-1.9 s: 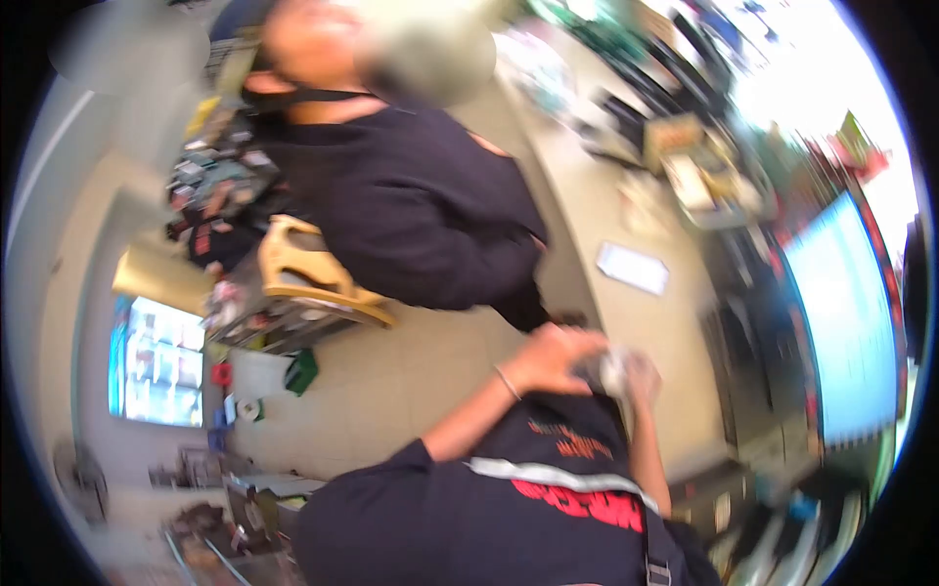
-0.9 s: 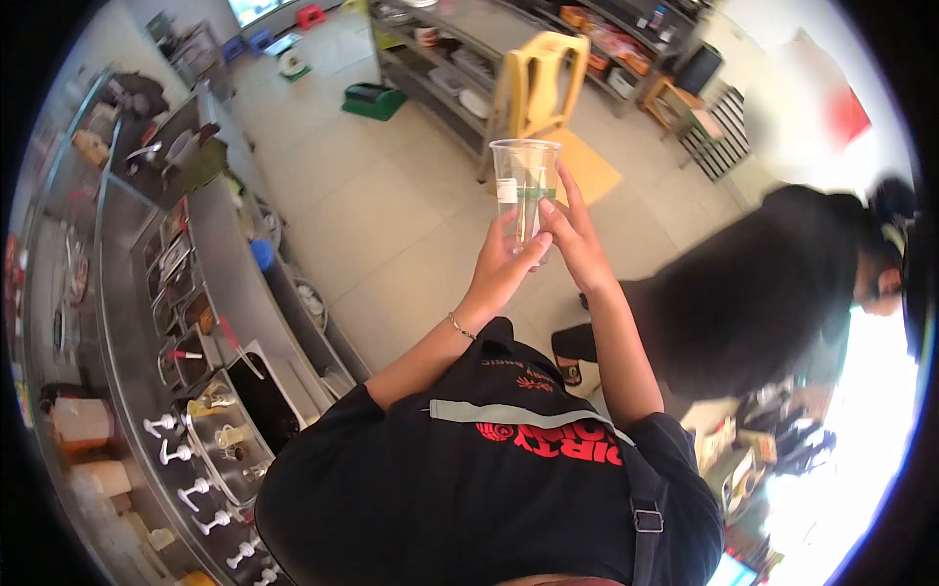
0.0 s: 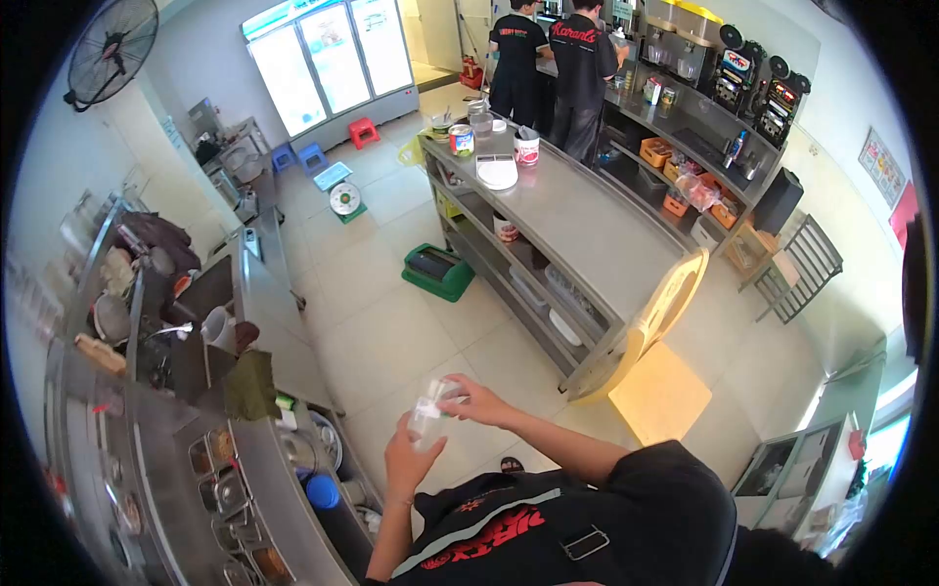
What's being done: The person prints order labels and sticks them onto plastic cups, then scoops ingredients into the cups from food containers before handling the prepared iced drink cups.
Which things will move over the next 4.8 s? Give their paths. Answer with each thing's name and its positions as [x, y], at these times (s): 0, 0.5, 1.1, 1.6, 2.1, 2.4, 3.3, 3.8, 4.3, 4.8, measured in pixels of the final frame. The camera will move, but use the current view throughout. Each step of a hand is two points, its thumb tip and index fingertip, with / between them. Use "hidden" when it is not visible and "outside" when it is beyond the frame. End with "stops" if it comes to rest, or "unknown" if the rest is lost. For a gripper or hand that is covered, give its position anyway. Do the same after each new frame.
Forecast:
empty clear plastic cup with label: [431, 412] [354, 277] [351, 179] [365, 129] [442, 89] [475, 69] [512, 58] [528, 64] [522, 57] [529, 55]
left hand: [447, 441]/[414, 413] [355, 293]/[338, 275] [336, 179]/[334, 179] [304, 225]/[306, 230] [367, 111]/[369, 112] [399, 111]/[400, 113] [493, 66]/[491, 70] [504, 45]/[504, 49] [518, 60]/[524, 57] [526, 58]/[533, 57]
right hand: [442, 403]/[446, 374] [374, 271]/[377, 279] [370, 175]/[370, 183] [361, 137]/[365, 134] [420, 103]/[433, 93] [456, 81]/[468, 73] [507, 59]/[511, 60] [521, 67]/[526, 67] [526, 55]/[529, 57] [530, 53]/[533, 55]

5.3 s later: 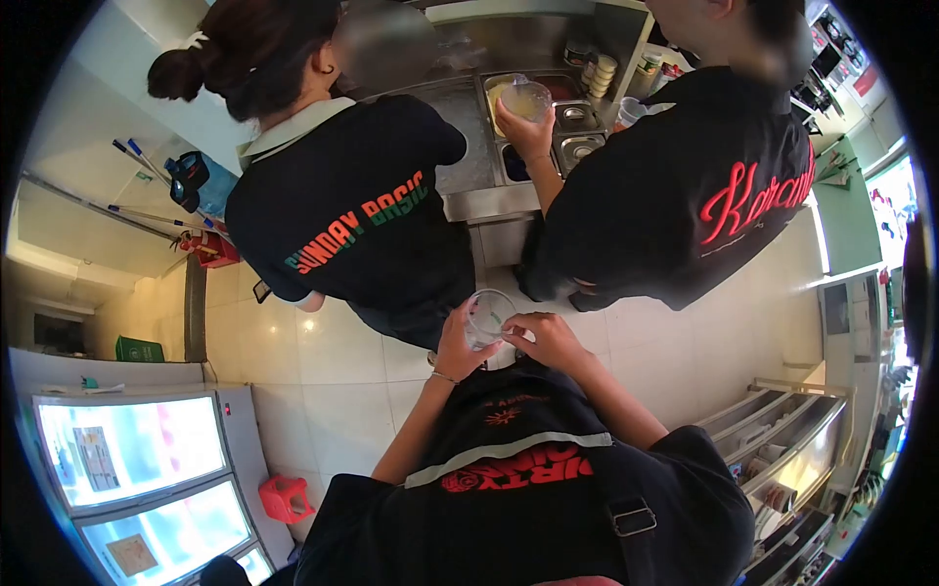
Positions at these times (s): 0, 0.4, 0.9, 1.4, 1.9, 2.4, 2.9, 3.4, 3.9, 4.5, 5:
empty clear plastic cup with label: [489, 321] [489, 310] [541, 290] [544, 278] [554, 280] [536, 276] [535, 282] [522, 243] [498, 267] [460, 220] hidden
left hand: [498, 343]/[473, 297] [504, 334]/[474, 290] [550, 315]/[522, 272] [557, 301]/[527, 260] [565, 303]/[534, 261] [547, 299]/[516, 259] [542, 303]/[509, 263] [505, 340]/[490, 325] [518, 315]/[485, 283] [478, 270]/[453, 240] [419, 241]/[436, 233]
right hand: [511, 338]/[509, 329] [516, 328]/[514, 320] [570, 306]/[563, 295] [575, 293]/[566, 282] [584, 294]/[575, 283] [563, 292]/[554, 281] [562, 284]/[561, 279] [547, 256]/[551, 249] [514, 233]/[521, 229] [477, 188]/[481, 184] [459, 280]/[416, 227]

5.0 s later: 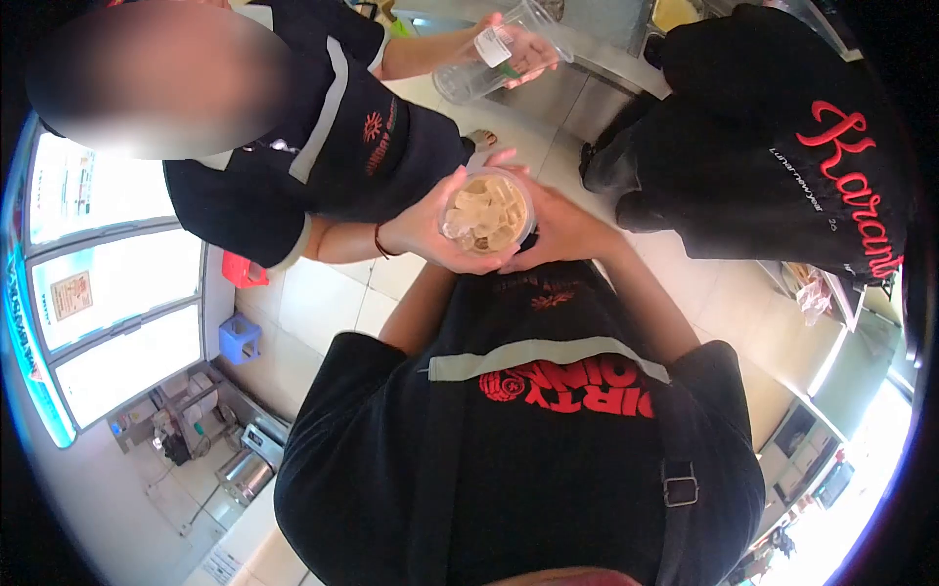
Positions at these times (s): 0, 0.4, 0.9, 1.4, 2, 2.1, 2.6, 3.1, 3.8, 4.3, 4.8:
plastic cup of iced milk tea: [487, 214] [486, 239] [686, 419] [802, 512] [840, 505] [846, 501] hidden hidden hidden hidden hidden
left hand: [490, 172]/[514, 160] [485, 223]/[518, 216] [657, 418]/[704, 379] [778, 533]/[837, 503] unknown
right hand: [507, 259]/[491, 175] [478, 271]/[489, 198] [645, 431]/[705, 392] [791, 496]/[803, 509] [831, 499]/[841, 496] [838, 493]/[846, 492] [867, 465]/[871, 469] unknown

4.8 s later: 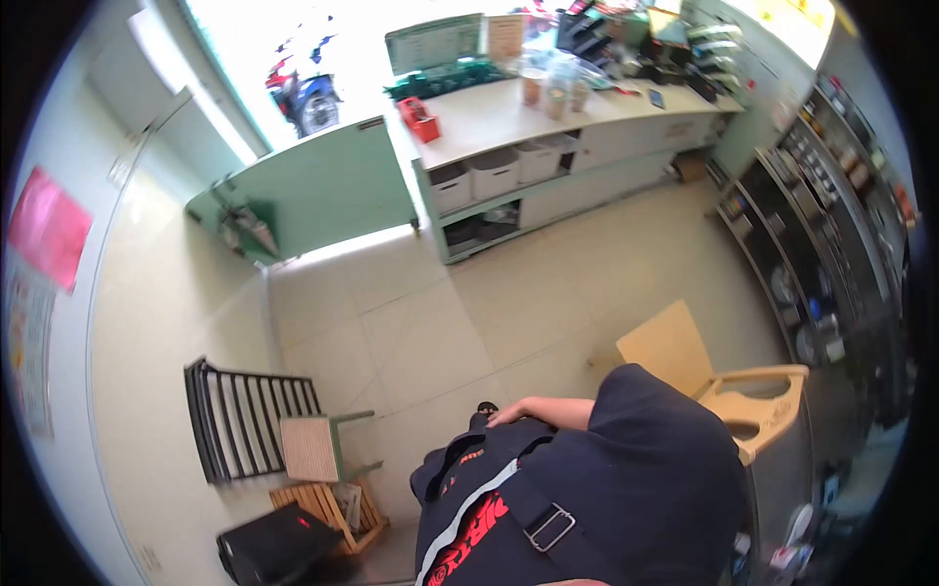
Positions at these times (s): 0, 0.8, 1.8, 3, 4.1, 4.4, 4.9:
left hand: [259, 556]/[253, 554] [409, 285]/[408, 286] [474, 171]/[479, 145] [624, 407]/[601, 420] [344, 366]/[345, 379] [318, 266]/[321, 274] [308, 134]/[302, 123]
right hand: [485, 426]/[487, 428] [549, 320]/[545, 328] [559, 297]/[561, 302] [631, 426]/[633, 431] [385, 224]/[387, 221] [372, 216]/[375, 218] [347, 150]/[349, 153]

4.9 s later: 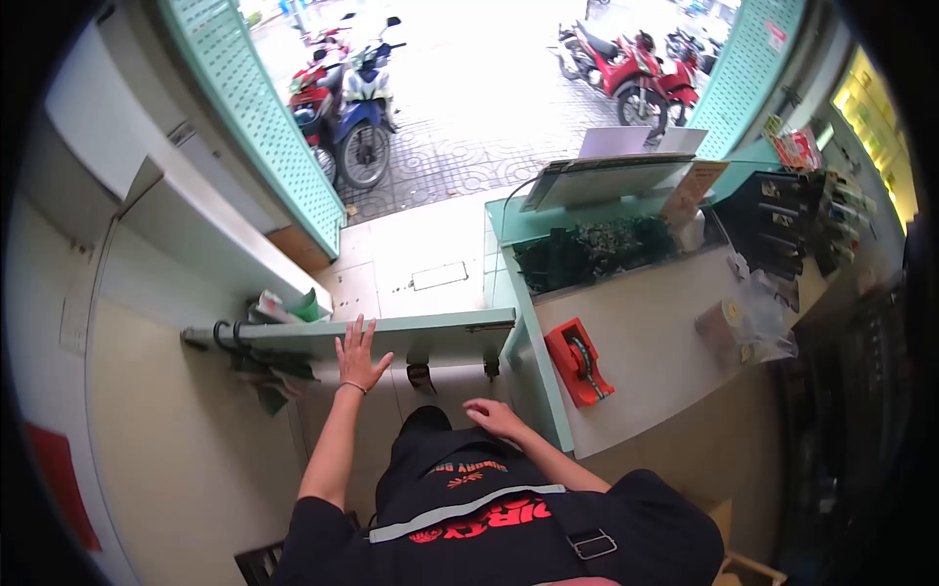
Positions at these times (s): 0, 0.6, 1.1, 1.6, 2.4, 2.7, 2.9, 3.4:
mint green swinging gate: [367, 340] [360, 258] [347, 232] [398, 185] stops
left hand: [389, 353]/[373, 322] [363, 230]/[355, 196] [339, 193]/[330, 165] [403, 163]/[407, 139] [472, 41]/[468, 46] [447, 161]/[448, 166] [443, 176]/[442, 180] [475, 121]/[474, 120]
right hand: [469, 412]/[466, 403] [445, 303]/[451, 300] [422, 247]/[429, 249] [476, 119]/[472, 131] [486, 43]/[486, 48] [441, 127]/[434, 133] [436, 144]/[426, 149] [487, 104]/[480, 111]

